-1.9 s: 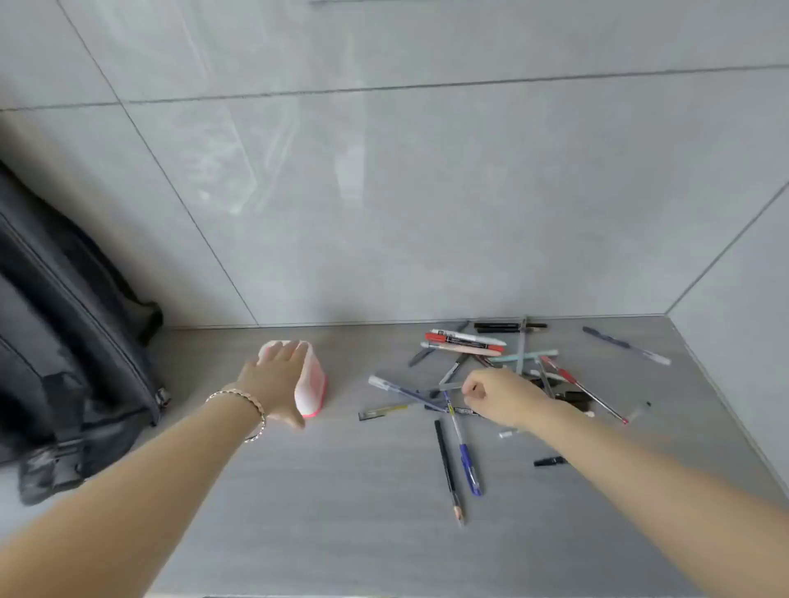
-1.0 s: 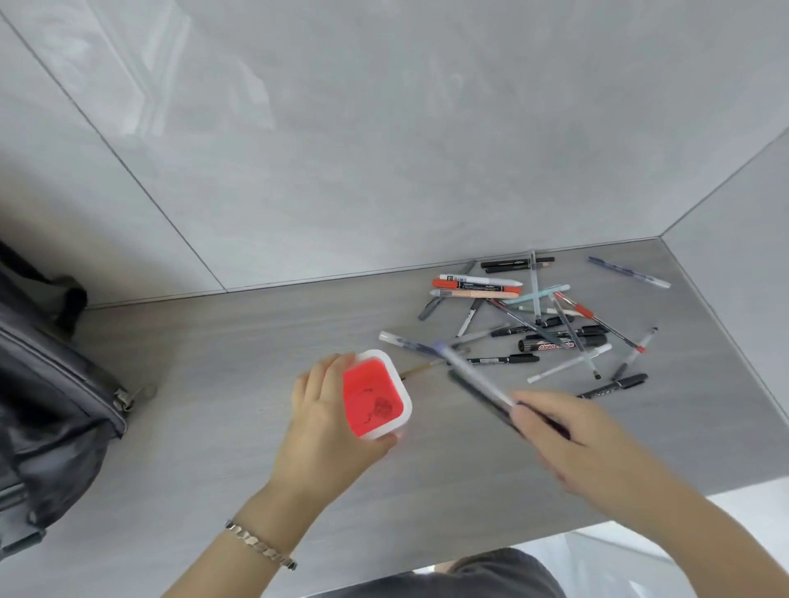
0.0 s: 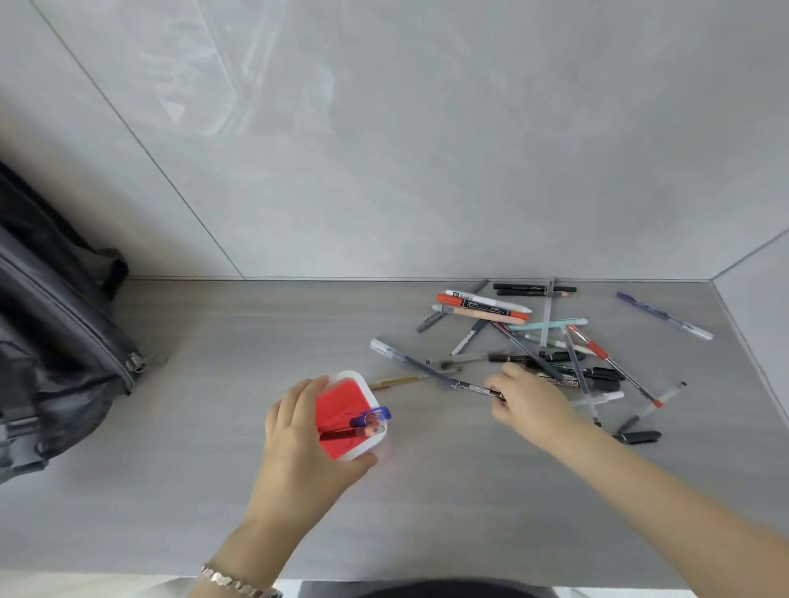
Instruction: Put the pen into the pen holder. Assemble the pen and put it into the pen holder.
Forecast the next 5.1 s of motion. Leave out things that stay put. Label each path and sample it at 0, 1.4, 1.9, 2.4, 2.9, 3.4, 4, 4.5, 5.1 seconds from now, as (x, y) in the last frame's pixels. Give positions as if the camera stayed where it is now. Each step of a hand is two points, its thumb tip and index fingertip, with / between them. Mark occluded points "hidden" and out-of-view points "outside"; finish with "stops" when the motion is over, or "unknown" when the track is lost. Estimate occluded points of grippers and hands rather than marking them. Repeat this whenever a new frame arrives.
white and red pen holder: (349, 417) (396, 402) (452, 408) (404, 427) (389, 427) (410, 425) (554, 415) (554, 407) (552, 423)
blue pen and black pencil bunch: (357, 424) (406, 413) (462, 424) (416, 438) (403, 439) (429, 439) (583, 441) (583, 431) (578, 451)
clear blue pen and black pen bunch: (441, 376) (430, 366) (450, 406) (402, 421) (392, 420) hidden hidden hidden hidden
black marker and white pen bunch: (616, 419) (616, 419) (616, 419) (567, 402) (471, 392) (412, 408) (581, 411) (580, 405) (574, 420)
gold gel pen: (407, 380) (407, 380) (407, 380) (407, 380) (407, 380) (407, 380) (425, 375) (438, 371) (491, 429)
clear pen cap: (380, 384) (380, 384) (380, 384) (380, 384) hidden hidden (387, 384) (388, 338) (424, 388)
left hand: (373, 453)/(331, 371) (419, 450)/(382, 348) (467, 451)/(443, 353) (426, 476)/(396, 372) (407, 468)/(374, 375) (430, 480)/(394, 370) (407, 386)/(392, 360) (420, 349)/(419, 347) (438, 386)/(441, 404)
right hand: (497, 395)/(488, 385) (449, 330)/(465, 289) (598, 416)/(583, 399) (604, 422)/(582, 396) (481, 399)/(488, 415) (455, 418)/(445, 371) (530, 473)/(577, 395) (545, 465)/(580, 392) (529, 469)/(576, 392)

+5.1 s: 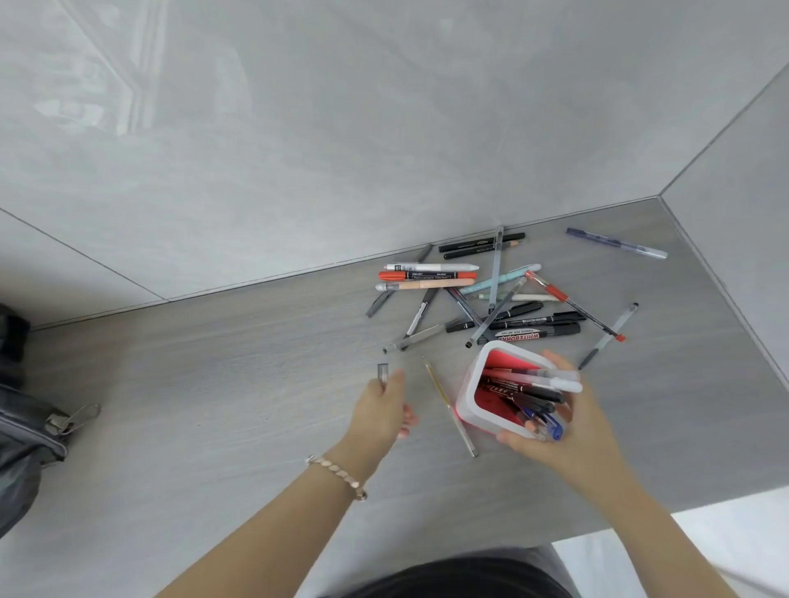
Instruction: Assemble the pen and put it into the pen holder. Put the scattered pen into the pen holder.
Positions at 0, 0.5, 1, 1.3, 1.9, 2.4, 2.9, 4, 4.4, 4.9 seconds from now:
white and red pen holder: (509, 393) (499, 387) (499, 387) (499, 387) (499, 387) (499, 387) (502, 374) (475, 391) (472, 391) (465, 384)
blue pen and black pencil bunch: (539, 419) (530, 414) (530, 414) (530, 414) (530, 414) (530, 414) (533, 402) (492, 418) stops
black marker and white pen bunch: (533, 383) (528, 380) (528, 380) (528, 380) (528, 380) (528, 380) (530, 370) (496, 384) (485, 385) (485, 382)
gold gel pen: (451, 411) (449, 408) (387, 425) (384, 428) (386, 427) (481, 368) (495, 354) hidden hidden hidden
clear pen cap: (383, 376) (368, 398) (298, 382) (299, 382) (327, 398) (453, 331) (511, 331) hidden hidden hidden
pair of gray and black pens: (422, 323) (422, 323) (422, 323) (422, 323) (422, 323) (422, 316) (423, 309) (467, 373) (455, 365) (443, 370)
left hand: (394, 373)/(400, 392) (370, 395)/(391, 406) (303, 375)/(313, 379) (302, 372)/(312, 372) (334, 393)/(347, 399) (471, 339)/(476, 328) (437, 314)/(435, 291) (466, 383)/(484, 362) (451, 381)/(460, 357) (405, 292)/(402, 265)
right hand: (498, 442)/(530, 354) (448, 438)/(467, 440) (421, 475)/(422, 484) (420, 478)/(423, 492) (425, 469)/(426, 483) (511, 453)/(567, 375) (490, 429)/(521, 344) (450, 443)/(469, 352) (453, 441)/(478, 351) (457, 440)/(477, 352)

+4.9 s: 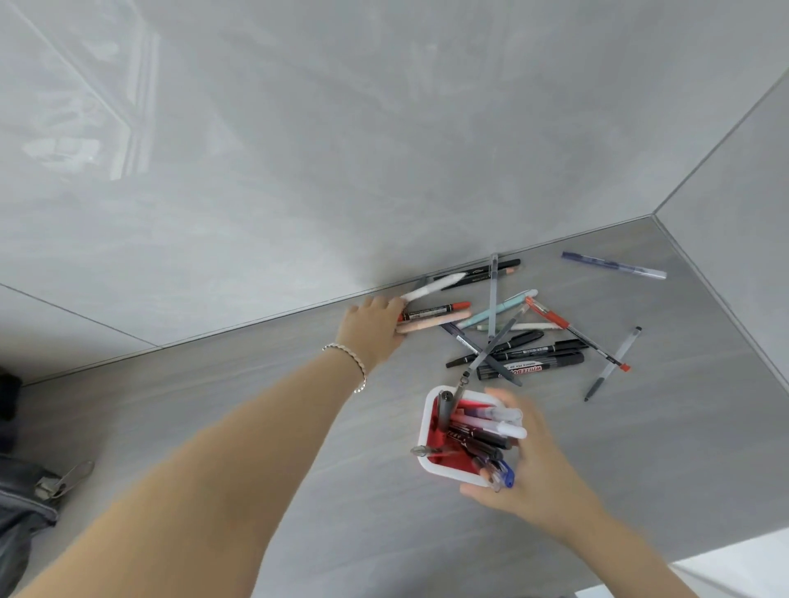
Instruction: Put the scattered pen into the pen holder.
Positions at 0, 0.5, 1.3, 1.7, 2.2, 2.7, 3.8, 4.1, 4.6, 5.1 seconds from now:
white and red pen holder: (466, 435) (464, 440) (475, 449) (462, 444) (463, 434) (455, 444) (464, 449) stops
blue pen and black pencil bunch: (497, 470) (496, 475) (493, 481) (490, 482) (491, 480) (487, 485) stops
orange marker and peach pen bunch: (432, 317) (387, 380) (455, 404) (453, 410) (448, 413) (449, 411) (450, 405) (453, 402) (454, 401) (460, 409)
white pen: (430, 289) (409, 287) (409, 287) (409, 287) (402, 309) (349, 407) (435, 444) (444, 444) (438, 465) (427, 453)
gray pen: (394, 320) (394, 320) (394, 320) (394, 320) (398, 326) (307, 406) (379, 435) (414, 446) hidden hidden
left hand: (402, 327)/(397, 299) (350, 404)/(358, 411) (470, 432)/(464, 415) (409, 319)/(391, 278) (380, 335)/(372, 324) (317, 421)/(324, 436) (368, 433)/(374, 411) (416, 443)/(411, 427) (428, 478)/(430, 446) (388, 408)/(419, 423)
right hand: (462, 494)/(477, 400) (462, 497)/(478, 400) (458, 500)/(470, 398) (460, 493)/(472, 407) (462, 495)/(476, 403) (454, 513)/(468, 406) (458, 486)/(483, 411) (455, 492)/(474, 402) (459, 491)/(479, 419) (459, 486)/(482, 411)

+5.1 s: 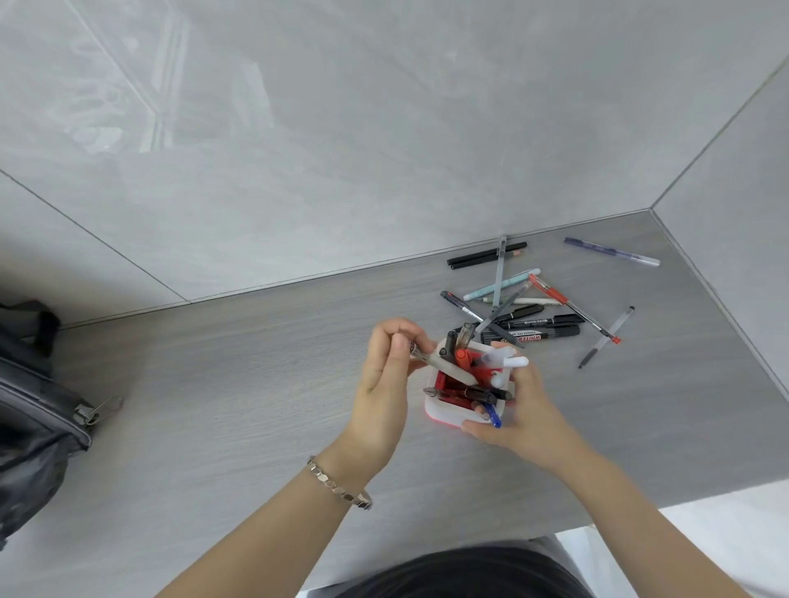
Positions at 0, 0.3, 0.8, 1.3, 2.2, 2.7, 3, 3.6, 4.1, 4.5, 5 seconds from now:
white and red pen holder: (467, 386) (469, 387) (468, 385) (443, 380) (390, 382) (379, 382) (366, 379) (373, 363) (385, 364) (382, 362) (386, 371)
blue pen and black pencil bunch: (488, 413) (488, 414) (486, 414) (468, 402) hidden hidden hidden hidden hidden hidden hidden
orange marker and peach pen bunch: (466, 359) (467, 363) (464, 359) (434, 359) hidden hidden (365, 346) (375, 347) (383, 348) stops
white pen: (441, 364) (437, 361) (446, 380) (417, 379) hidden hidden hidden hidden hidden hidden hidden
bunch of black markers: (540, 328) (540, 328) (540, 328) (520, 332) (541, 361) (399, 367) (374, 366) (382, 364) (388, 366) (386, 364) hidden
dark blue pen and black marker bunch: (489, 318) (489, 318) (489, 318) (489, 318) (489, 318) (489, 318) (489, 318) (489, 318) (469, 305) (512, 311) (537, 330)
left hand: (408, 333)/(435, 342) (438, 331)/(453, 325) (465, 408)/(461, 344) (460, 427)/(440, 331) (392, 342)/(391, 322) (377, 346)/(387, 325) (402, 412)/(359, 321) (407, 389)/(384, 321) (407, 411)/(389, 328) (409, 410)/(389, 326) (409, 370)/(391, 314)
right hand: (462, 425)/(486, 357) (462, 433)/(478, 357) (459, 428)/(483, 357) (553, 341)/(541, 308) (553, 365)/(534, 358) (409, 348)/(404, 345) (382, 326)/(377, 315) (374, 317)/(383, 290) (452, 307)/(451, 285) (521, 317)/(521, 304) (526, 336)/(529, 338)

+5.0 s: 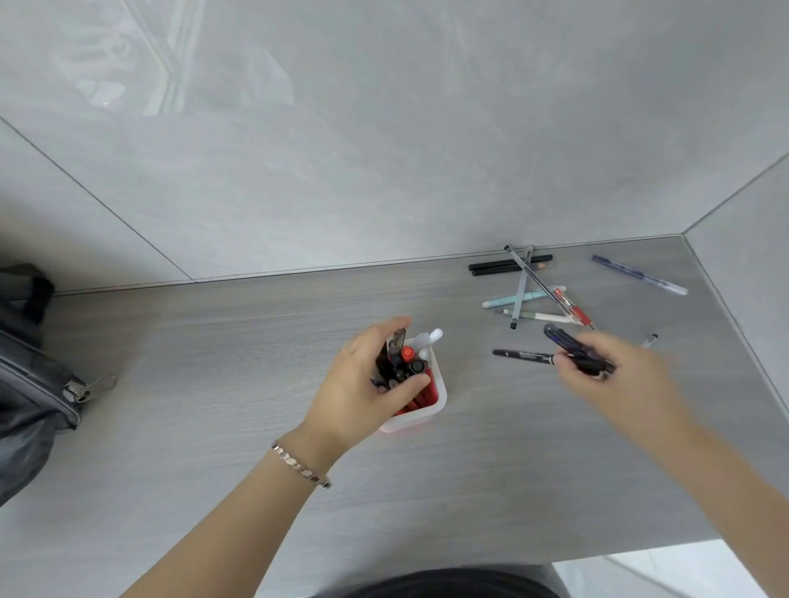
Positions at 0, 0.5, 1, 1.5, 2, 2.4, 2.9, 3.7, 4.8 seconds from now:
white and red pen holder: (411, 385) (407, 391) (414, 391) (410, 384) (418, 385) (416, 384) (419, 397) (408, 392) (407, 347)
orange marker and peach pen bunch: (408, 354) (402, 348) (403, 349) (399, 349) (402, 349) (403, 350) (404, 351) (405, 353) (405, 323)
dark blue pen and black marker bunch: (566, 353) (424, 357) (473, 351) (424, 373) (436, 372) (437, 373) hidden hidden hidden
red gel pen: (581, 316) (581, 316) (581, 316) (581, 316) (591, 325) (592, 310) (451, 344) (392, 381) (387, 342)
frosted pen with black tip: (648, 342) (648, 342) (648, 342) (648, 342) (618, 372) (631, 329) (489, 380) (475, 361) hidden
left hand: (432, 385)/(419, 323) (412, 371)/(419, 338) (405, 367)/(402, 322) (422, 422)/(399, 322) (424, 421)/(404, 320) (426, 422)/(405, 323) (435, 302)/(429, 260) (423, 421)/(382, 331) (415, 387)/(410, 299)
right hand: (556, 359)/(560, 362) (406, 366)/(421, 347) (471, 330)/(476, 317) (427, 379)/(413, 349) (613, 352)/(651, 341) (627, 346)/(620, 356) (478, 399)/(504, 424) (468, 356)/(500, 315) (517, 277)/(526, 275)

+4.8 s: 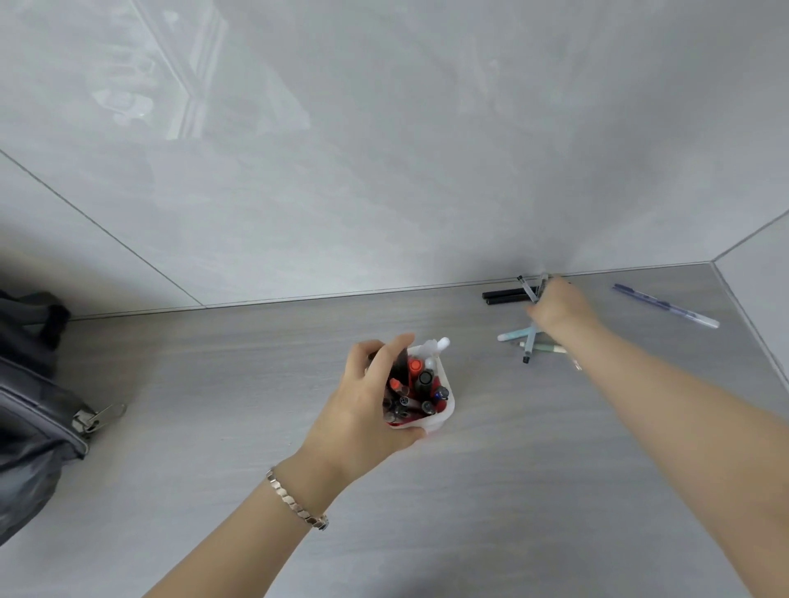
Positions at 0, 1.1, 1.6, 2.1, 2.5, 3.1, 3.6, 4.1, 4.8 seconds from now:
white and red pen holder: (417, 390) (411, 408) (409, 405) (421, 420) (426, 438) (411, 424) (418, 411) (414, 401) (418, 409)
red gel pen: (396, 386) hidden hidden hidden hidden hidden (392, 404) (390, 394) (389, 398)
pair of clear gray gel pens: (538, 316) (460, 394) (426, 386) (534, 391) (477, 419) (425, 390) (430, 383) (428, 377) (431, 369)
light blue and green-white pen bunch: (533, 340) (533, 340) (533, 340) (533, 340) (533, 340) (533, 340) (533, 340) (532, 325) (503, 421)
black pencil: (514, 298) (514, 298) (514, 298) (514, 298) (514, 298) (514, 298) (514, 298) (520, 316) (523, 400)
left hand: (426, 432)/(420, 341) (427, 395)/(426, 343) (421, 439)/(389, 344) (449, 417)/(449, 357) (462, 419)/(459, 408) (414, 375)/(422, 351) (437, 411)/(406, 328) (419, 417)/(384, 334) (430, 385)/(426, 345)
right hand: (534, 307)/(544, 305) (461, 370)/(455, 357) (419, 383)/(409, 341) (587, 354)/(603, 365) (465, 432)/(460, 403) (434, 393)/(421, 355) (575, 367)/(573, 342) (556, 330)/(553, 317) (514, 410)/(550, 445)

